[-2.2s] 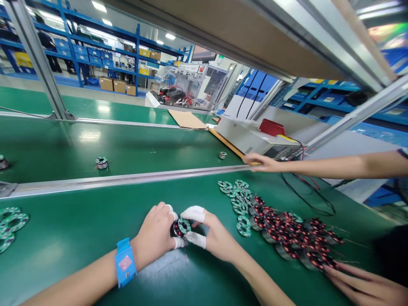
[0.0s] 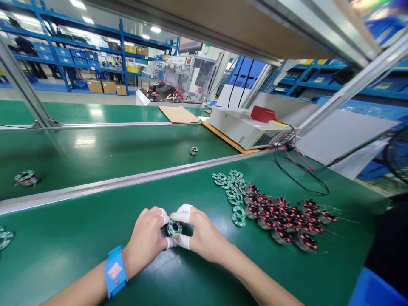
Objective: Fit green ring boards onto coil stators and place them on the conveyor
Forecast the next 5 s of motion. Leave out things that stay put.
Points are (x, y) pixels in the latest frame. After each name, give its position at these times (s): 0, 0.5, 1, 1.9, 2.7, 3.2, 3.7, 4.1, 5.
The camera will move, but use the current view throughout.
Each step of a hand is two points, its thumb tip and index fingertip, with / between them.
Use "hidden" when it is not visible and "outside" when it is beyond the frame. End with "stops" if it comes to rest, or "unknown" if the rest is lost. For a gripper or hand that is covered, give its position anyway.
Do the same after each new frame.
copper coil stator: (173, 230) (174, 230) (175, 232) (180, 231) (178, 228) outside stops
green ring board: (175, 227) (176, 226) (175, 228) (180, 226) (179, 225) outside stops
copper coil stator: hidden hidden hidden hidden hidden (172, 258) (174, 228) stops
left hand: (171, 234)/(168, 233) (179, 238)/(170, 230) (182, 236)/(179, 233) (172, 239)/(176, 245) (175, 226)/(176, 215) (117, 175)/(114, 162) (175, 242)/(187, 216) (174, 237)/(183, 229) (173, 211)/(175, 222)
right hand: (173, 238)/(168, 226) (180, 227)/(174, 214) (185, 223)/(181, 229) (183, 239)/(173, 219) (192, 286)/(181, 297) (179, 282)/(164, 261) (181, 237)/(173, 236) (189, 241)/(180, 238) (181, 219)/(175, 202)

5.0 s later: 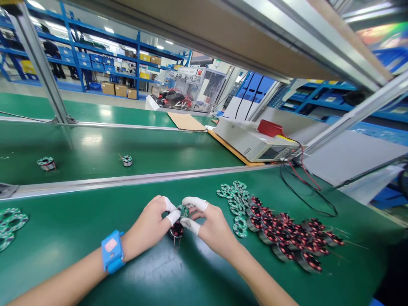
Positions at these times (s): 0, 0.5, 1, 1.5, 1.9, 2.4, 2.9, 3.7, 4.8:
copper coil stator: (176, 229) (174, 229) (169, 230) (175, 235) (174, 235) (146, 188) (35, 164) stops
green ring board: (184, 211) (177, 223) (173, 223) (172, 230) (169, 231) (143, 184) (33, 158) (33, 158) hidden
left hand: (177, 212)/(177, 223) (180, 244)/(174, 230) (181, 234)/(170, 233) (172, 237)/(175, 234) (178, 245)/(173, 245) (158, 189)/(157, 187) (161, 225)/(177, 199) (171, 238)/(184, 232) (178, 241)/(173, 227)
right hand: (183, 220)/(179, 204) (183, 231)/(180, 218) (180, 235)/(177, 220) (177, 234)/(174, 219) (181, 233)/(176, 217) (252, 169)/(231, 177) (179, 248)/(171, 227) (188, 273)/(177, 267) (191, 229)/(191, 212)

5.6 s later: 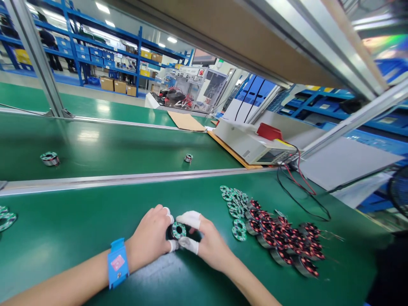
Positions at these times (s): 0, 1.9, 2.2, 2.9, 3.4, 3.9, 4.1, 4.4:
copper coil stator: (173, 233) (165, 199) (127, 187) (46, 161) stops
green ring board: (178, 229) (168, 194) (128, 182) (44, 155) stops
copper coil stator: hidden hidden (167, 283) (176, 229) (178, 228) (178, 230) (178, 230) (176, 228)
green ring board: hidden hidden hidden hidden hidden (192, 215) (193, 218) (184, 223)
left hand: (176, 241)/(169, 233) (155, 193)/(156, 192) (114, 163)/(113, 155) (176, 239)/(187, 230) (178, 240)/(184, 233) (179, 213)/(181, 222) (181, 215)/(181, 224) (178, 241)/(171, 229)

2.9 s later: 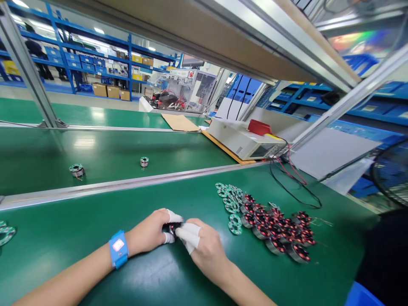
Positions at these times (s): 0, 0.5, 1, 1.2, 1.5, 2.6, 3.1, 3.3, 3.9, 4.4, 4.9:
copper coil stator: (173, 229) (176, 228) (175, 230) (175, 230) (173, 228) (181, 230) (181, 229) (156, 177) (111, 165) stops
green ring board: hidden hidden (175, 212) (177, 214) (172, 220) (183, 223) (184, 224) (159, 173) (110, 161) stops
left hand: (175, 238)/(184, 229) (176, 240)/(182, 232) (175, 213)/(177, 221) (177, 215)/(178, 223) (177, 240)/(170, 229) (171, 236)/(177, 244) (178, 237)/(182, 227) (154, 183)/(154, 183) (173, 241)/(187, 221) (172, 236)/(179, 236) (165, 237)/(179, 228)
right hand: (183, 233)/(173, 235) (218, 186)/(214, 185) (185, 217)/(179, 207) (182, 225)/(180, 209) (181, 231)/(177, 218) (179, 238)/(175, 219) (183, 254)/(178, 259) unknown

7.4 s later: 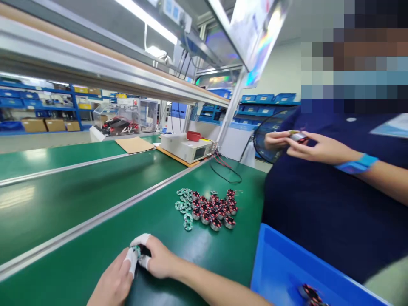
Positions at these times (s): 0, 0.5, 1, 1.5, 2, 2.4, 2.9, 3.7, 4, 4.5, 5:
copper coil stator: (136, 254) hidden hidden hidden outside stops
green ring board: (136, 250) hidden hidden hidden outside stops
bunch of copper coil stators: (212, 214) (212, 214) (212, 216) (224, 222) (192, 268) outside (120, 303) outside stops
copper coil stator: hidden hidden hidden hidden hidden hidden outside (113, 248) (116, 246) (120, 261) (114, 263)
green ring board: hidden hidden hidden hidden hidden (153, 222) (154, 222) (154, 222) (154, 222) (140, 226) (122, 231)
right hand: (138, 261)/(128, 248) (247, 190)/(245, 187) (226, 184)/(223, 183) (223, 195)/(221, 194) (192, 215)/(190, 216) (154, 239)/(155, 226) (122, 238)/(117, 238) (119, 285)/(105, 274) (127, 248)/(114, 246) (148, 236)/(137, 230) (119, 240)/(119, 230)

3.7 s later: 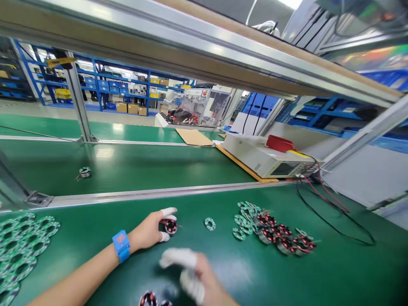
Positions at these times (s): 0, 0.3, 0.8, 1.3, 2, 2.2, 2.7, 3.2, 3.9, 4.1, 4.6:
copper coil stator: (170, 225) (174, 226) (176, 241) (174, 242) (172, 242) (172, 242) (173, 243) (181, 243) (159, 205) (107, 181) (97, 180)
green ring board: (210, 224) (210, 224) (198, 220) (184, 216) (178, 239) (178, 239) (178, 240) (183, 240) (163, 201) (106, 177) (96, 176)
copper coil stator: hidden hidden hidden hidden hidden hidden hidden hidden hidden (180, 269) (183, 245)
left hand: (165, 237)/(175, 209) (171, 238)/(182, 212) (168, 245)/(187, 230) (179, 221)/(177, 233) (174, 252)/(168, 244) (176, 252)/(169, 243) (172, 248)/(169, 244) (171, 250)/(174, 259) (155, 206)/(156, 205) (111, 176)/(108, 179) (181, 261)/(187, 226)
right hand: (182, 268)/(168, 247) (184, 234)/(174, 225) (205, 235)/(194, 222) (181, 224)/(179, 213) (180, 248)/(175, 232) (181, 248)/(177, 232) (178, 248)/(174, 232) (181, 252)/(175, 234) outside/(160, 305) (186, 289)/(168, 266) (189, 258)/(180, 238)

